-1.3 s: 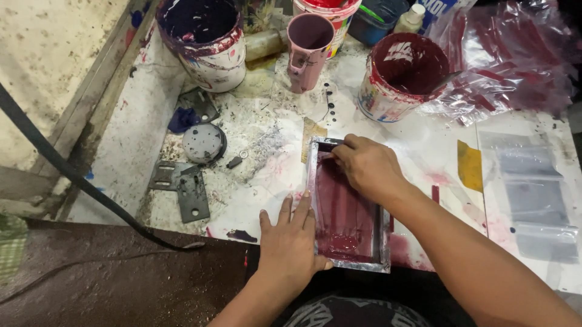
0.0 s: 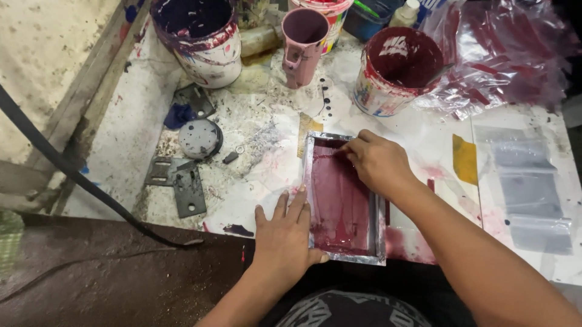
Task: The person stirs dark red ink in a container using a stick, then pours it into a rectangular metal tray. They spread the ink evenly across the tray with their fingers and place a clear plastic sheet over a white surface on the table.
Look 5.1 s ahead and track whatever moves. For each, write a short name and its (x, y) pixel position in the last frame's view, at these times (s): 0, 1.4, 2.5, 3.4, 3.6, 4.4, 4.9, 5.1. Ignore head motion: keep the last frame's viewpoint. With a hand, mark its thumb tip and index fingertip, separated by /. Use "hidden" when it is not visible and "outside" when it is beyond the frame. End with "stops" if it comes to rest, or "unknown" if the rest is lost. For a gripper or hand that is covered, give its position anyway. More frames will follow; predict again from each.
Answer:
small yellow squeegee: (344, 152) (345, 160) (347, 216) (345, 162) (342, 177) (342, 167) (349, 217) (346, 177)
right hand: (351, 152)/(349, 152) (350, 161)/(349, 158) (347, 220)/(344, 227) (348, 164)/(348, 161) (354, 179)/(344, 176) (346, 169)/(350, 171) (352, 215)/(346, 215) (350, 179)/(346, 175)

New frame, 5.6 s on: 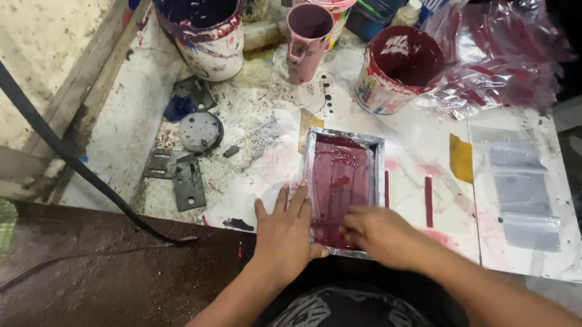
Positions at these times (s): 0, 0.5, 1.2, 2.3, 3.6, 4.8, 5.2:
metal screen printing frame with red ink: (343, 193) (344, 193) (343, 193) (342, 194) (344, 197) (221, 144) (231, 140)
small yellow squeegee: (346, 233) (348, 151) (336, 243) (337, 243) (340, 251) (210, 196) (213, 188)
left hand: (327, 251)/(306, 201) (327, 252)/(306, 201) (326, 251)/(306, 200) (325, 250)/(305, 202) (307, 195)/(298, 200) (173, 140)/(169, 140) (178, 131)/(182, 134)
right hand: (345, 236)/(349, 240) (351, 152)/(348, 150) (348, 248)/(343, 247) (350, 253)/(345, 250) (468, 227)/(468, 218) (479, 228)/(480, 217) (473, 228)/(473, 219)

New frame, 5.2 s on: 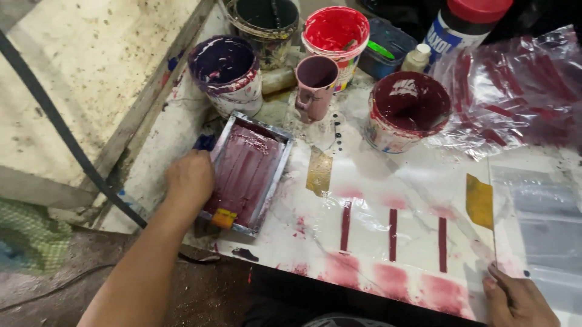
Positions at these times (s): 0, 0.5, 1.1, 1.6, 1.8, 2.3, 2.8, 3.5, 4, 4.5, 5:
clear plastic sheet with red stripes: (393, 234) (393, 234) (389, 233) (426, 231) (504, 187) (550, 73) (519, 73) (508, 78) stops
blank clear plastic sheet: hidden hidden hidden hidden hidden hidden hidden (558, 239) (553, 238) (567, 240) (581, 248)
left hand: (198, 166)/(202, 169) (259, 173)/(250, 171) (322, 217)/(314, 221) (359, 210)/(349, 218) (432, 151)/(421, 154) (461, 59)/(466, 63) (454, 59)/(449, 64) (528, 175)/(537, 168) (519, 242)/(514, 219) (503, 225)/(523, 232) (552, 250)/(562, 296)
right hand: (489, 279)/(491, 268) (496, 278)/(498, 264) (482, 266)/(485, 256) (541, 269)/(542, 265) outside outside outside outside (566, 286)/(576, 289) (572, 288)/outside outside

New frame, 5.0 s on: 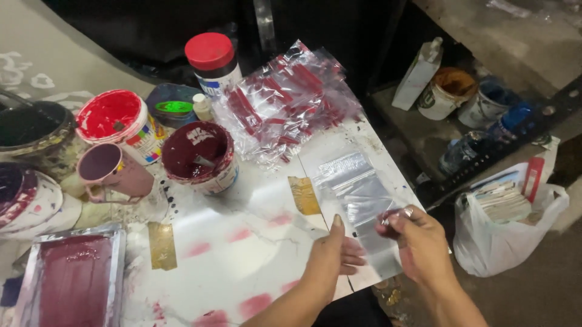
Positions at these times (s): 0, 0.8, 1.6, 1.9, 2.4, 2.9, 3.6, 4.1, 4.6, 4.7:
blank clear plastic sheet: (359, 202) (294, 253) (250, 267) (243, 272) (239, 268) stops
left hand: (335, 218)/(361, 248) (234, 235)/(226, 229) (165, 302)/(157, 307) (165, 309)/(150, 275) (157, 313)/(165, 287) (164, 295)/(170, 283) (166, 296)/(174, 288) (164, 293)/(165, 278) (168, 305)/(159, 286) (173, 307)/(164, 291)
right hand: (390, 218)/(388, 218) (366, 291)/(371, 296) (333, 237)/(336, 230) (322, 232)/(325, 215) (314, 238)/(306, 228) (310, 240)/(306, 231) (307, 246)/(308, 234) (308, 242)/(313, 227) (319, 261)/(314, 248) (318, 266)/(312, 254)

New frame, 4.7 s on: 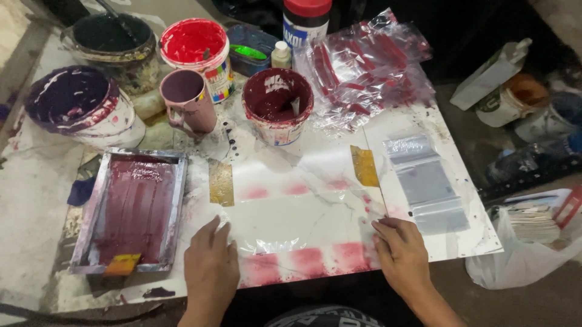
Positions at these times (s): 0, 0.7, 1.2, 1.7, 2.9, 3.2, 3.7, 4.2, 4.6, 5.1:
left hand: (231, 242)/(227, 225) (234, 247)/(233, 232) (213, 257)/(225, 231) (225, 247)/(225, 230) (228, 252)/(235, 232) (227, 252)/(233, 233) (222, 253)/(229, 235) (231, 255)/(227, 230) (238, 261)/(229, 240) (214, 264)/(207, 255)
right hand: (378, 236)/(375, 224) (367, 244)/(369, 227) (369, 242)/(371, 226) (367, 244)/(370, 227) (366, 245)/(370, 227) (366, 244)/(370, 227) (368, 241)/(371, 227) (369, 245)/(378, 222) (367, 253)/(378, 225) (368, 256)/(377, 226)

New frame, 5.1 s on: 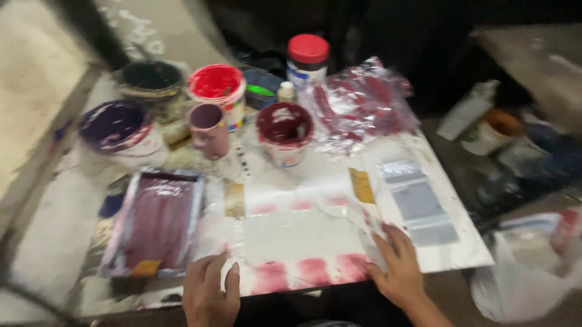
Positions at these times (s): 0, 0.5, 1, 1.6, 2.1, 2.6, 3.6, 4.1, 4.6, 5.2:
metal screen printing frame with red ink: (156, 223) (156, 223) (156, 223) (156, 223) (164, 222) (164, 222) (167, 231) (289, 236) (342, 234) (332, 230)
small yellow squeegee: (145, 269) (145, 269) (145, 269) (145, 269) (145, 269) (145, 269) (154, 285) (292, 291) (356, 279) (350, 275)
left hand: (232, 264)/(226, 255) (122, 243)/(108, 238) (189, 270)/(185, 265) (101, 246)/(94, 242) (125, 222)/(102, 227) (125, 228)/(107, 229) (127, 237)/(113, 235) (265, 238)/(254, 241) (315, 241)/(308, 236) (311, 236)/(300, 229)
right hand: (368, 263)/(375, 234) (372, 256)/(377, 234) (389, 247)/(383, 246) (410, 234)/(414, 221) (404, 233)/(410, 218) (402, 232)/(406, 220) (401, 233)/(403, 222) (404, 234)/(404, 224) (400, 267)/(396, 255) (404, 272)/(400, 260)

